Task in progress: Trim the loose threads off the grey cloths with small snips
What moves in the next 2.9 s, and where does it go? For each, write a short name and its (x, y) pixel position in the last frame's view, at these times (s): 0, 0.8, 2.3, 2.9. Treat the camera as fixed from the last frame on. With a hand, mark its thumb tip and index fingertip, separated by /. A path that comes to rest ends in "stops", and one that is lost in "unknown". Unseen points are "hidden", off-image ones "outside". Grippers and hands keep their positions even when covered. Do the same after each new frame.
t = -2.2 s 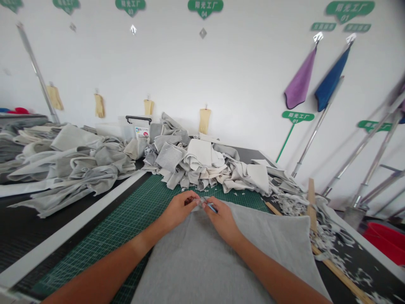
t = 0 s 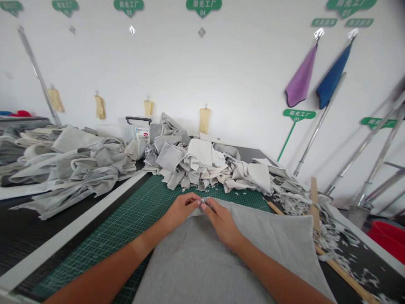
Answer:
right hand: (205, 204)/(208, 214) (205, 205)/(207, 214) (203, 205)/(202, 208) (205, 201)/(208, 206)

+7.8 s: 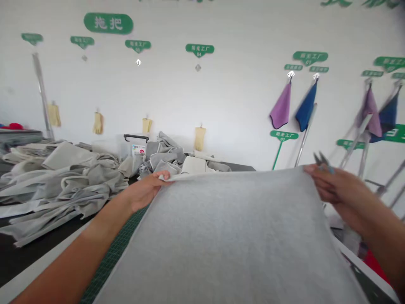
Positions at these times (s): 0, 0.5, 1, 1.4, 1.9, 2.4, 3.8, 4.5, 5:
grey cloth: (231, 241) (203, 266) (202, 271) (203, 271) (199, 270) (199, 278) (194, 284) stops
small blue-handled snips: hidden (264, 214) (264, 220) (263, 221) (242, 215) (205, 221) (205, 219) (207, 215) (209, 216)
left hand: (175, 183)/(166, 181) (181, 200)/(181, 207) (181, 212)/(184, 206) (176, 207)/(172, 208) (188, 207)/(188, 210) (194, 220)/(195, 220) (196, 222)/(195, 222) (194, 222)/(194, 224) (191, 222)/(191, 223)

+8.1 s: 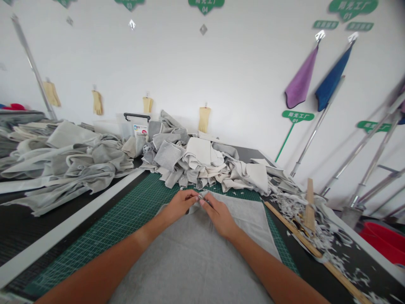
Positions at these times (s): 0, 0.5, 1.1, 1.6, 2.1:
grey cloth: (199, 253) (199, 253) (199, 253) (201, 252) (205, 246)
small blue-handled snips: (208, 202) (208, 202) (209, 199) (208, 198) (222, 186)
right hand: (204, 201)/(205, 208) (203, 201)/(205, 209) (206, 197)/(206, 206) (201, 199)/(200, 204) (212, 185)/(215, 189)

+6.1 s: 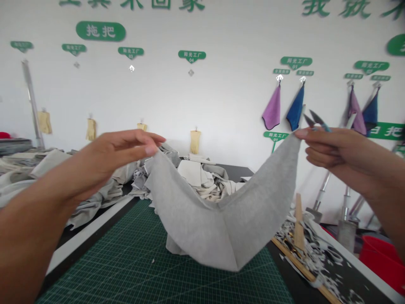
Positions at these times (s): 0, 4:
grey cloth: (225, 228) (93, 175)
small blue-handled snips: (318, 123) (259, 177)
left hand: (158, 147)/(154, 154) (185, 192)/(192, 201)
right hand: (298, 135)/(317, 146) (241, 180)/(252, 189)

